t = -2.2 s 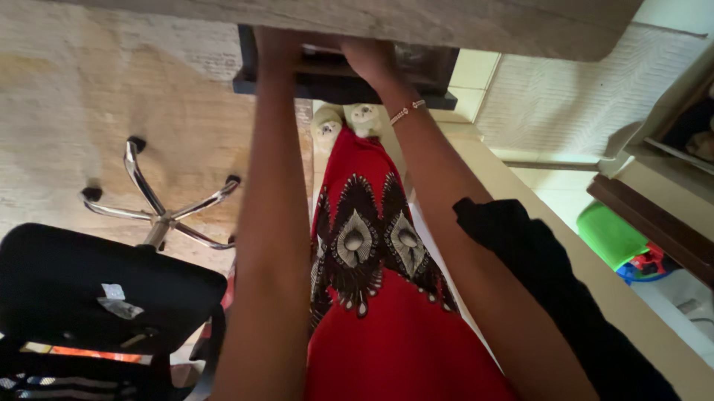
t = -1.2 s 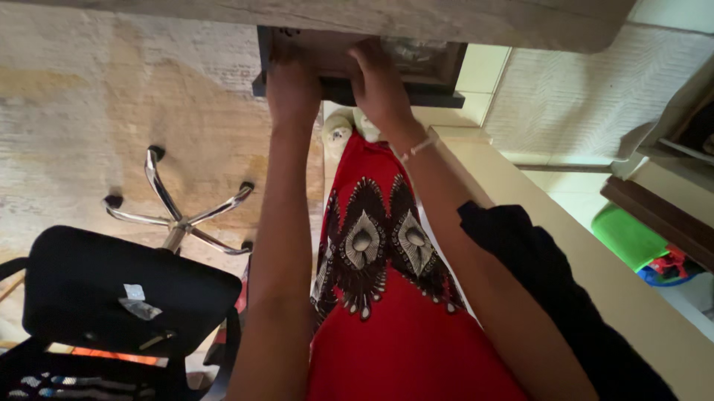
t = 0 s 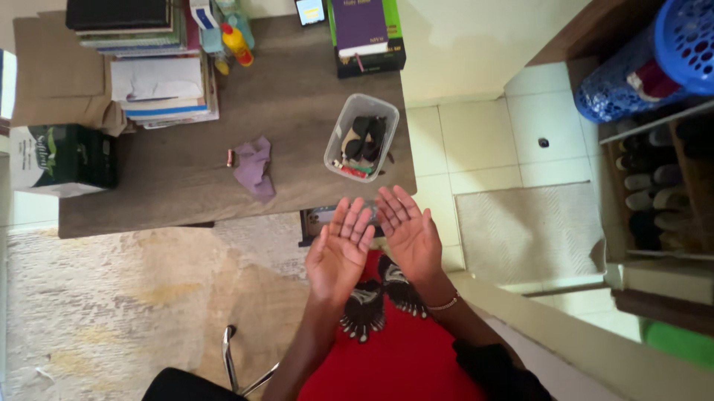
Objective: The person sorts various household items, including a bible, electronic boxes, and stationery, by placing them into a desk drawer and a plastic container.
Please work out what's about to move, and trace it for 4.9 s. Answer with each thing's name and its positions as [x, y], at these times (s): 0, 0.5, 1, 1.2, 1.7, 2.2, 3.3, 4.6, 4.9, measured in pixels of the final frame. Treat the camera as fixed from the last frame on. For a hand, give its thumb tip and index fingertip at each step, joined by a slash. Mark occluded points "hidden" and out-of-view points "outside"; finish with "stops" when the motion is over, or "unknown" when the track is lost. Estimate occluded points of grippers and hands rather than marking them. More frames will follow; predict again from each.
black sunglasses: [358, 138] [358, 138] [358, 138] [360, 137] [352, 108] [399, 142] [385, 138] [376, 243] [375, 238]
dark-framed glasses: [376, 136] [376, 136] [376, 136] [376, 136] [376, 136] [365, 139] [372, 128] [322, 222] [322, 224]
left hand: [323, 227]/[345, 201] [334, 133]/[347, 122] [360, 149]/[360, 136] [359, 142]/[356, 133] [337, 121]/[336, 112] [376, 139]/[381, 131] [364, 142]/[361, 128] [321, 218]/[328, 216] [315, 211]/[319, 206]
right hand: [429, 208]/[396, 188] [442, 125]/[411, 118] [435, 133]/[411, 131] [429, 139]/[409, 136] [405, 138]/[387, 135] [375, 143]/[372, 139] [370, 142]/[372, 142] [373, 244]/[381, 236] [372, 238]/[378, 229]

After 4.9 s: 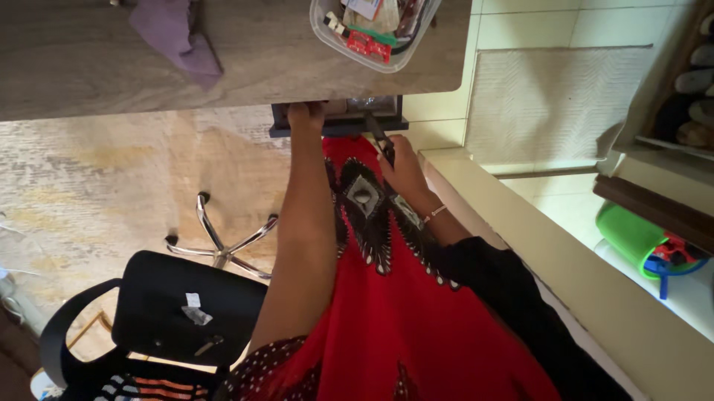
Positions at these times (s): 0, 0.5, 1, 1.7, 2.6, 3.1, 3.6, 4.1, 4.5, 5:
clear plastic container: [373, 25] [373, 25] [373, 25] [373, 25] [373, 25] outside [402, 9] stops
black sunglasses: [379, 138] [378, 131] [356, 119] [342, 116] hidden hidden hidden hidden hidden hidden
small tan envelope: outside outside outside outside outside outside outside [501, 14] [512, 24] outside
white and blue ID card: [364, 7] [364, 7] [364, 7] [364, 7] [364, 7] [381, 9] [399, 11] [480, 41] [489, 50] [460, 32]
cream printed paper packet: [375, 19] [375, 19] [375, 19] [375, 19] [375, 19] [375, 19] [375, 19] [375, 19] [387, 27] outside
left hand: [293, 87]/[298, 77] [315, 114]/[313, 109] [321, 115]/[321, 111] [300, 107]/[293, 97] [376, 37]/outside [372, 18]/[369, 16] [379, 7]/[381, 10] [377, 37]/[373, 12] [385, 33]/[379, 5] outside
right hand: [380, 156]/[390, 142] [381, 148]/[388, 130] [375, 130]/[380, 104] [360, 136]/[362, 114] [397, 75]/[425, 44] [409, 88]/[441, 40] [442, 50]/[455, 18] [497, 38]/[493, 23] [508, 47]/[504, 34] [477, 32]/[471, 19]

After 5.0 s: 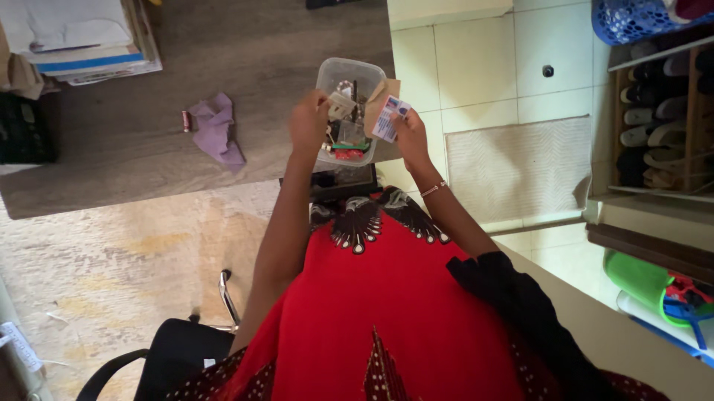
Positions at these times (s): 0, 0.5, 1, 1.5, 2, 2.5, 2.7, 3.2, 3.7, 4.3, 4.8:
small tan envelope: [380, 100] [363, 98] [343, 95] [322, 93] [322, 93] [322, 93] [322, 93] [322, 93] [322, 93] [322, 93] hidden
white and blue ID card: [390, 118] [355, 111] [358, 131] hidden hidden hidden [372, 119] [372, 119] hidden hidden hidden
cream printed paper packet: [341, 106] [341, 118] [352, 106] [355, 118] [353, 129] [335, 167] [335, 202] [368, 212] [382, 214] [368, 193] [361, 189]
left hand: [329, 103]/[325, 100] [330, 106]/[331, 98] [335, 99]/[342, 84] [343, 103]/[340, 86] [343, 109]/[345, 101] [274, 168]/[296, 176] [301, 184]/[315, 185] [301, 157]/[312, 146] [306, 206]/[318, 198] [307, 208]/[308, 207] [317, 183]/[280, 179]
right hand: [394, 116]/[390, 110] [359, 105]/[356, 113] [354, 109]/[348, 106] [350, 123]/[345, 94] [344, 132]/[336, 110] [325, 183]/[311, 160] [319, 204]/[307, 187] [361, 207]/[354, 194] [381, 214]/[378, 201] [370, 197]/[366, 185] [358, 194]/[356, 181]

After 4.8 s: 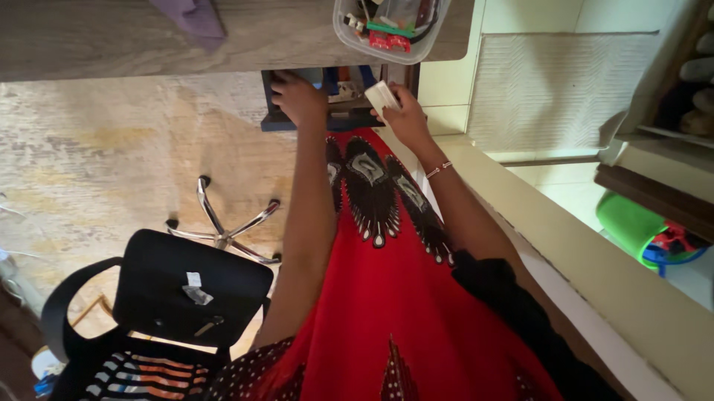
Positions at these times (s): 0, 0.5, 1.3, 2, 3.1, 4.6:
cream printed paper packet: [382, 99] [377, 91] [350, 80] [374, 152] [351, 99] hidden
blue notepad with yellow-green booklet: [306, 80] [305, 82] [322, 79] [307, 157] [286, 158] [326, 108]
left hand: [327, 84]/[275, 72] [326, 89]/[269, 80] [319, 65]/[307, 54] [305, 162]/[299, 152] [277, 162]/[275, 149] [320, 111]/[311, 104]
right hand: [386, 109]/[384, 89] [381, 103]/[377, 85] [352, 80]/[356, 68] [375, 158]/[371, 144] [356, 110]/[360, 93] [358, 125]/[352, 119]

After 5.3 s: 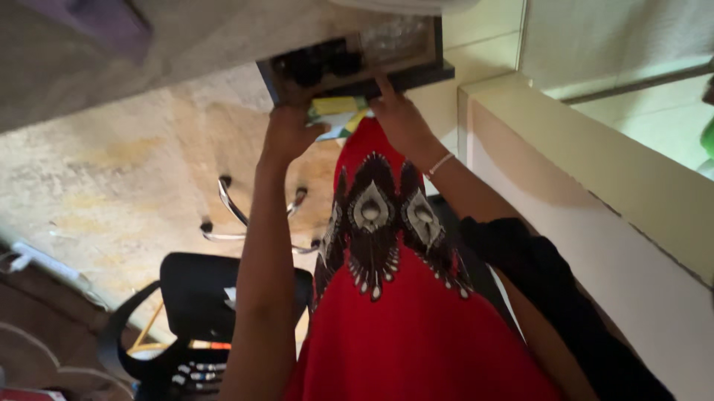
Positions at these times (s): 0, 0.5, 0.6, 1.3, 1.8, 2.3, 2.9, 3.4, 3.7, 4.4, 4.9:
cream printed paper packet: hidden [396, 103] [407, 96] [433, 106] [499, 129] [487, 99] [444, 91] [404, 86] [386, 71] [305, 110] [289, 102]
black drawer with lock: hidden hidden hidden [353, 67] [358, 97] stops
orange and white box: [305, 85] [305, 85] [305, 85] [305, 85] [305, 85] [305, 85] [305, 85] [328, 103] [314, 107] [237, 117] [253, 204]
left hand: [327, 125]/[314, 104] [316, 40]/[311, 31] [319, 33]/[314, 25] [307, 53]/[311, 41] [347, 148]/[353, 133] [391, 176]/[390, 183] [308, 98]/[304, 77] [322, 116]/[301, 87] [291, 137]/[284, 116] [244, 144]/[212, 141] [258, 219]/[256, 203]
right hand: [382, 112]/[375, 105] [404, 111]/[406, 94] [406, 109]/[411, 96] [427, 117]/[432, 102] [490, 137]/[507, 117] [480, 113]/[494, 92] [450, 106]/[454, 85] [414, 96]/[419, 64] [394, 81]/[405, 58] [315, 109]/[305, 87] [435, 157]/[427, 171]

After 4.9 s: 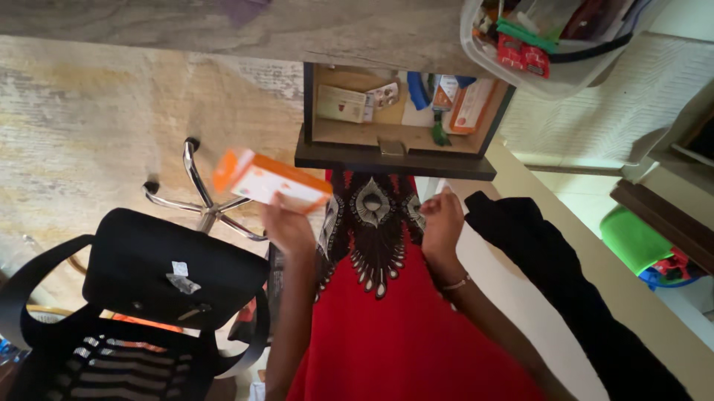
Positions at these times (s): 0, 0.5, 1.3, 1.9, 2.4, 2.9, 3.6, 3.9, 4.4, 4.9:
orange and white box: [273, 183] [314, 161] [325, 77] [451, 82] hidden hidden hidden hidden hidden hidden
left hand: [274, 198]/[271, 181] [291, 180]/[303, 155] [286, 89]/[299, 65] [424, 63]/[425, 48] [421, 42]/[419, 35] [388, 102]/[384, 94] [551, 58]/[606, 6] outside outside outside
right hand: [449, 187]/[439, 196] [491, 178]/[493, 153] [520, 86]/[523, 66] [462, 103]/[473, 84] [456, 82]/[460, 71] [456, 130]/[463, 108] [604, 139]/[648, 98] [617, 107]/[669, 57] [608, 19]/outside outside

